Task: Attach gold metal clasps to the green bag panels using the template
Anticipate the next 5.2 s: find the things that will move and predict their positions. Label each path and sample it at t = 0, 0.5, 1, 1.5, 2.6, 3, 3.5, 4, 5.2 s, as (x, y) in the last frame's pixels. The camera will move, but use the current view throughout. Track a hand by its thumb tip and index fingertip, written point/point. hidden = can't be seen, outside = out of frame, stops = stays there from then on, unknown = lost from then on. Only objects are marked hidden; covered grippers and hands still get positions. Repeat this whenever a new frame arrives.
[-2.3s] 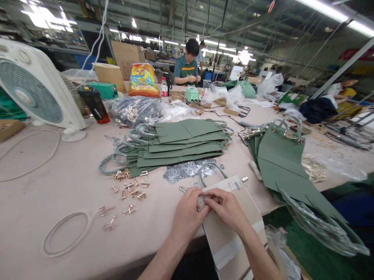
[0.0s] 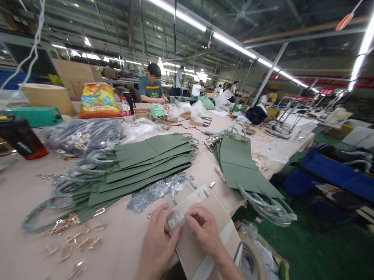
left hand: (176, 224)/(174, 214) (206, 207)/(210, 195) (210, 212)/(206, 196) (194, 215)/(190, 199) (197, 213)/(191, 197) (197, 213)/(191, 197) (197, 212)/(192, 197) (187, 198)/(190, 196) (191, 194)/(187, 204)
right hand: (187, 217)/(186, 223) (230, 191)/(220, 191) (211, 173)/(210, 164) (209, 174)/(209, 165) (195, 190)/(195, 191) (193, 201)/(194, 204) (193, 201)/(192, 203) (194, 200)/(192, 202) (199, 203)/(196, 207)

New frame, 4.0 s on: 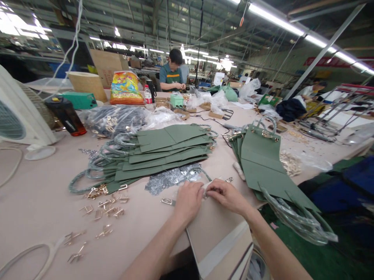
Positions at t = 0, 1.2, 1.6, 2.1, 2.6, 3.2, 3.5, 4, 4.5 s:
beige-backed bag panel with handle and clasps: (216, 230) (215, 228) (214, 228) (214, 229) (214, 227) (206, 230) (208, 231) (215, 226) (214, 231)
left hand: (202, 189)/(205, 188) (206, 186)/(201, 195) (202, 186)/(200, 196) (202, 191)/(204, 191) (206, 196)/(204, 186) (201, 203)/(203, 189) (202, 201)/(208, 191) (218, 207)/(217, 192) (218, 207)/(217, 192)
right hand: (209, 193)/(206, 194) (214, 197)/(211, 200) (213, 194)/(210, 197) (213, 195)/(209, 197) (217, 193)/(216, 190) (221, 206)/(222, 192) (220, 204)/(221, 192) (235, 181)/(231, 173) (237, 166)/(233, 165)

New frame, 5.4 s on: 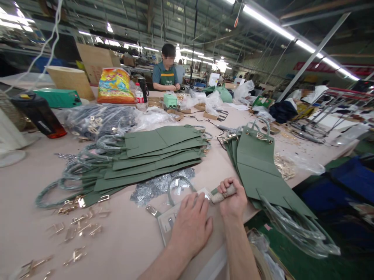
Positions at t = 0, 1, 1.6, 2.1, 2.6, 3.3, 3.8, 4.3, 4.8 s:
beige-backed bag panel with handle and clasps: (203, 241) (202, 236) (204, 235) (204, 236) (206, 237) (198, 252) (199, 249) (197, 246) (196, 245)
beige cylindrical pressing tool: (224, 194) (211, 189) (209, 185) (207, 189) (215, 192) (216, 197) (216, 198) (213, 203) (204, 211)
left hand: (213, 218)/(210, 201) (212, 216)/(206, 197) (212, 208)/(204, 190) (211, 208)/(202, 191) (212, 210)/(201, 191) (192, 213)/(198, 193) (193, 216)/(196, 210) (191, 215)/(193, 207) (192, 218)/(194, 209)
right hand: (237, 181)/(232, 185) (213, 171)/(209, 182) (213, 163)/(211, 172) (211, 168)/(209, 180) (222, 172)/(219, 185) (227, 183)/(222, 192) (227, 184)/(222, 193) (225, 186)/(219, 196) (220, 198)/(213, 209)

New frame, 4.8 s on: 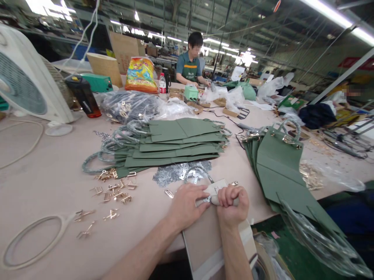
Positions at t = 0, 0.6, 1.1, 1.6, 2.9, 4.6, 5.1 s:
beige cylindrical pressing tool: (224, 201) (218, 197) (221, 196) (214, 187) (217, 192) (221, 200) (208, 192)
left hand: (209, 206)/(211, 197) (208, 205)/(211, 198) (207, 207)/(205, 193) (207, 204)/(205, 199) (208, 203)/(208, 196) (211, 212)/(208, 194) (204, 206)/(203, 199)
right hand: (242, 191)/(234, 200) (227, 187)/(221, 196) (236, 180)/(228, 191) (209, 172)/(209, 187) (222, 179)/(220, 194) (231, 185)/(225, 198) (203, 181)/(204, 194)

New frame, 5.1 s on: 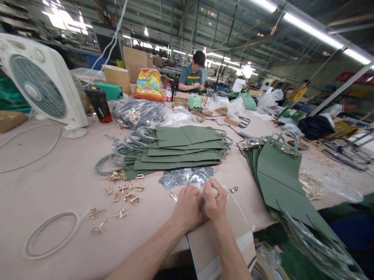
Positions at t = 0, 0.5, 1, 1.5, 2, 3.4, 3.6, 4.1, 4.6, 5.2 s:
beige cylindrical pressing tool: (212, 194) (214, 199) (215, 201) (215, 199) (218, 204) (202, 219) (201, 218) (196, 206) (191, 201) (194, 206)
left hand: (207, 210)/(206, 202) (211, 213)/(209, 201) (212, 214)/(209, 202) (213, 214)/(210, 201) (214, 216)/(211, 196) (191, 209)/(196, 201) (190, 209)/(196, 200) (191, 218)/(194, 211) (192, 218)/(192, 207) (194, 223)/(194, 211)
right hand: (207, 184)/(208, 196) (220, 185)/(217, 197) (220, 186)/(217, 201) (218, 186)/(217, 203) (226, 193)/(223, 207) (219, 211)/(211, 222) (219, 211)/(210, 222) (200, 192)/(196, 207) (190, 182)/(191, 197) (195, 194)/(195, 211)

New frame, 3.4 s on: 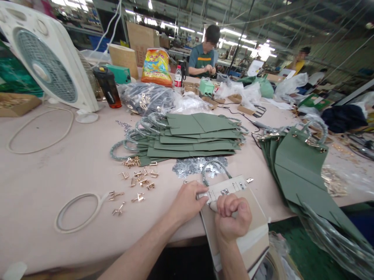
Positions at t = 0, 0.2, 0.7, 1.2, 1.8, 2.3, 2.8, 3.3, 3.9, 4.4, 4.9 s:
beige cylindrical pressing tool: (223, 209) (221, 208) (216, 196) (210, 191) (215, 196) (217, 201) (264, 213) (269, 194) (241, 187) (245, 185) (247, 184)
left hand: (207, 198)/(212, 190) (207, 197)/(212, 189) (208, 207)/(210, 200) (209, 207)/(208, 196) (211, 211)/(211, 200) (210, 211)/(213, 198) (207, 207)/(210, 189) (212, 204)/(219, 194) (235, 202)/(230, 183) (235, 202)/(229, 184) (235, 202)/(228, 187)
right hand: (242, 203)/(233, 213) (242, 203)/(232, 213) (220, 182)/(216, 197) (208, 171)/(209, 187) (216, 184)/(215, 201) (218, 190)/(215, 204) (287, 198)/(277, 209) (283, 171)/(275, 180) (250, 170)/(244, 181) (255, 170)/(250, 183) (254, 170)/(250, 185)

